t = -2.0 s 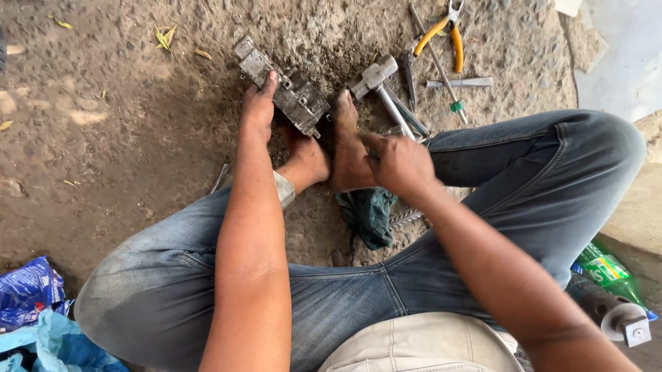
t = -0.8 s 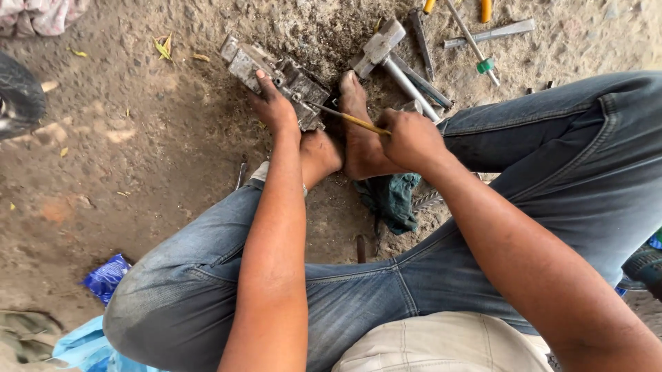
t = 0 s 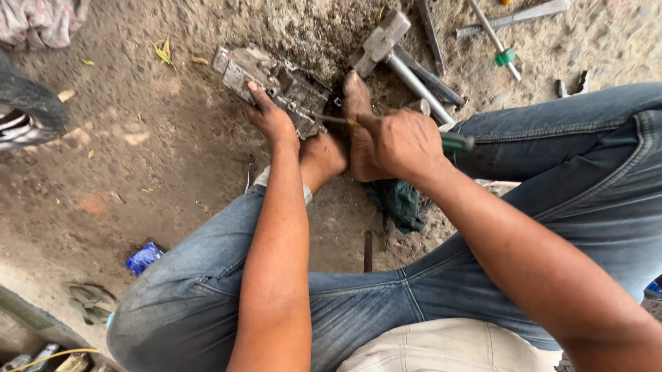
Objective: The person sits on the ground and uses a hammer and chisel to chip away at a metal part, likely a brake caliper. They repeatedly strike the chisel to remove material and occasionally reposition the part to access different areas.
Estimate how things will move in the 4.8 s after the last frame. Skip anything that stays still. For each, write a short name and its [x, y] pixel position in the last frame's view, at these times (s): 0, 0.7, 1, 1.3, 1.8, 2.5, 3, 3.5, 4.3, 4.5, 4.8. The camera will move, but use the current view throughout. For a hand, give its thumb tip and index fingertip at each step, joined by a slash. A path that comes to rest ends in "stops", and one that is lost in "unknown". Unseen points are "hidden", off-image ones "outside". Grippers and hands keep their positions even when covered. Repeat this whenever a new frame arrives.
grimy metal engine casing: [274, 89] [271, 94] [289, 90] [320, 105] [304, 92] [318, 100] [321, 100] [326, 92] [334, 86] [334, 83] [325, 80]
green-handled screwdriver with yellow sleeve: [381, 128] [380, 121] [384, 111] [369, 111] [363, 125] [369, 127] [376, 149] [382, 192] [385, 178] [372, 159] [375, 156]
left hand: [252, 84]/[242, 93] [248, 87]/[238, 94] [263, 67]/[268, 75] [280, 69]/[285, 71] [268, 80]/[272, 72] [292, 75]/[301, 73] [288, 79]/[302, 67] [278, 70]/[304, 53] [293, 65]/[302, 52] [290, 63]/[302, 50] [288, 62]/[310, 58]
right hand: [371, 126]/[354, 113] [390, 123]/[365, 110] [381, 111]/[376, 100] [368, 116]/[366, 99] [357, 139]/[355, 112] [399, 150]/[369, 110] [375, 158]/[357, 122] [393, 204]/[362, 165] [400, 196]/[377, 159] [382, 184]/[361, 139] [386, 180]/[367, 137]

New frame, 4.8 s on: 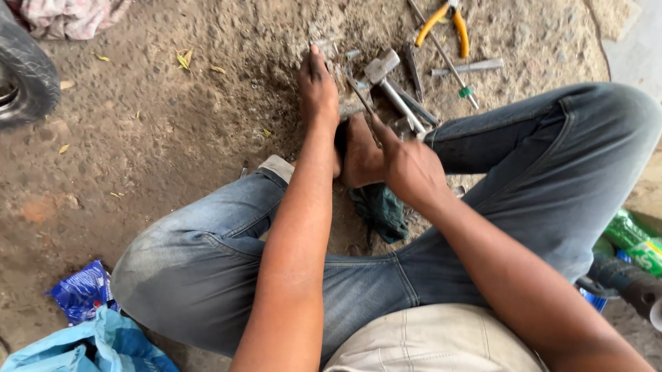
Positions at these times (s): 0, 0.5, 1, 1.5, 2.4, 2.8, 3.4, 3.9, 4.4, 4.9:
green-handled screwdriver with yellow sleeve: [383, 133] [373, 133] [371, 131] [374, 138] [399, 117] [396, 108] [408, 126] [404, 121] [400, 118] [384, 111]
left hand: [313, 58]/[328, 63] [308, 59]/[308, 54] [306, 60]/[306, 54] [308, 61]/[318, 57] [316, 59]/[326, 61] [309, 58]/[322, 58] [314, 58]/[330, 66] [314, 57]/[324, 61] stops
right hand: [390, 156]/[377, 116] [384, 159]/[368, 121] [375, 151]/[362, 113] [375, 149]/[369, 118] [419, 131]/[386, 107] [389, 120]/[382, 93] [416, 147]/[393, 119] [408, 124]/[382, 105] [414, 126]/[386, 106] [374, 115]/[374, 85]

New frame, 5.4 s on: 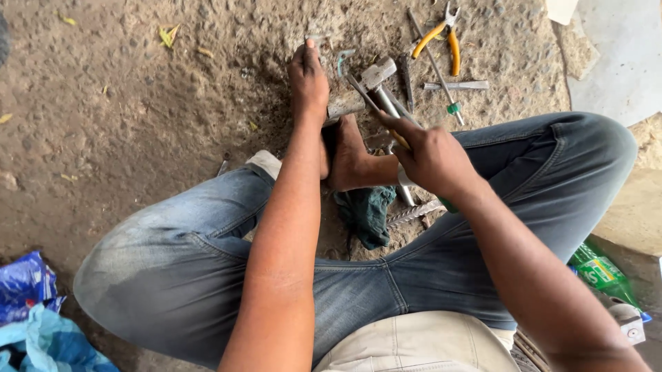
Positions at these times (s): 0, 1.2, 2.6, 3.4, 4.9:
green-handled screwdriver with yellow sleeve: [397, 136] [370, 138] [362, 116] [358, 134] [350, 137]
left hand: [308, 42]/[325, 57] [303, 42]/[315, 38] [307, 49]/[310, 45] [336, 87]/[330, 73] [338, 96]/[316, 74]
right hand: [390, 145]/[379, 116] [371, 153]/[365, 122] [360, 143]/[363, 113] [355, 135]/[357, 140] [345, 133]/[347, 150]

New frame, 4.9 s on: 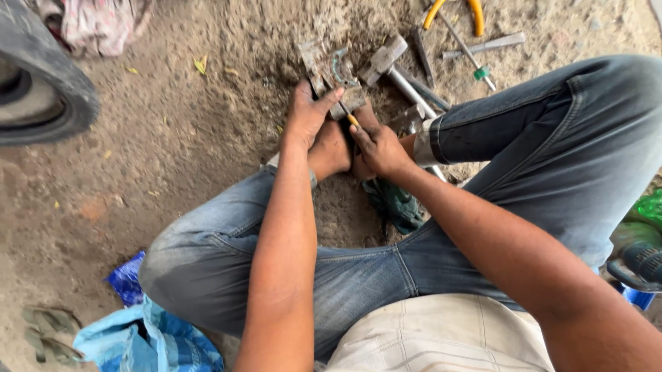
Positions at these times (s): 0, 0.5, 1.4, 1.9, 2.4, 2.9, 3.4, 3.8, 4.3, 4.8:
green-handled screwdriver with yellow sleeve: [359, 130] [377, 124] [366, 129] [361, 125] [361, 132] [364, 132] [366, 119] [365, 138] [368, 128] [390, 126]
left hand: [341, 93]/[322, 76] [338, 97]/[314, 82] [334, 101]/[325, 83] [341, 94]/[332, 83] [337, 102]/[328, 91] [296, 65]/[301, 65] [299, 59]/[309, 68] [299, 62]/[306, 60] [303, 56]/[314, 57] [316, 52]/[329, 74]
right hand: [351, 128]/[360, 144] [364, 122]/[377, 141] [361, 127]/[371, 142] [358, 124]/[366, 148] [357, 132]/[366, 146] [363, 123]/[372, 142] [366, 121]/[376, 142] [358, 124]/[366, 136] [367, 128]/[375, 143] [380, 123]/[389, 132]

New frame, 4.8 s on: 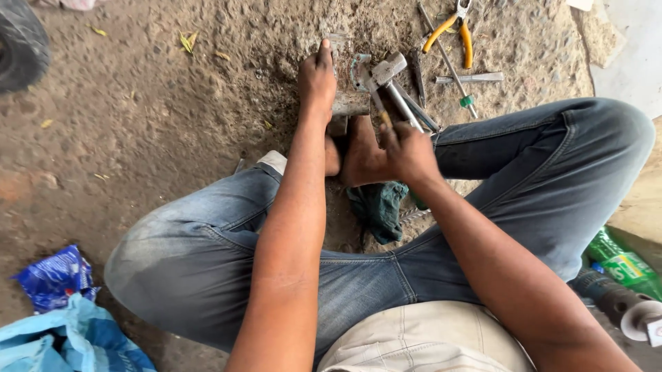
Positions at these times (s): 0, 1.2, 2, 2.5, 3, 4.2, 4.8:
green-handled screwdriver with yellow sleeve: [391, 132] [415, 105] [403, 116] [394, 121] [396, 111] [379, 115] [397, 120]
left hand: [323, 49]/[333, 74] [326, 53]/[326, 54] [356, 98]/[345, 82] [364, 92]/[330, 73] [361, 87]/[329, 72] [348, 92]/[328, 78] [363, 97]/[337, 80]
right hand: [382, 128]/[387, 138] [411, 115]/[403, 99] [392, 114]/[386, 102] [397, 122]/[390, 107] [401, 115]/[389, 91] [385, 139]/[379, 113] [396, 126]/[381, 99]

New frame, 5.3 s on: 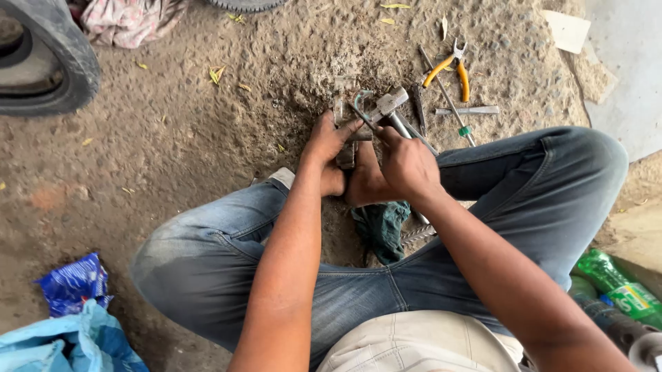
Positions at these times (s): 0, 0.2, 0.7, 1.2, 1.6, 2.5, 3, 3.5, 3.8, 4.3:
green-handled screwdriver with yellow sleeve: [389, 142] [389, 139] [395, 100] [400, 109] [393, 118] [410, 118] [412, 146] [382, 161] [361, 166] [384, 165]
left hand: [361, 117]/[338, 106] [360, 115]/[341, 109] [360, 114]/[349, 110] [361, 110]/[334, 101] [364, 110]/[334, 100] [340, 93]/[344, 96] [346, 99]/[343, 99] [356, 122]/[344, 100] [351, 118]/[350, 100] [374, 119]/[341, 107]
right hand: [385, 138]/[377, 127] [390, 137]/[379, 125] [399, 95]/[384, 84] [393, 109]/[387, 92] [388, 116]/[389, 109] [408, 119]/[398, 111] [410, 141]/[396, 133] [382, 159]/[373, 139] [360, 163]/[359, 146] [378, 163]/[382, 142]

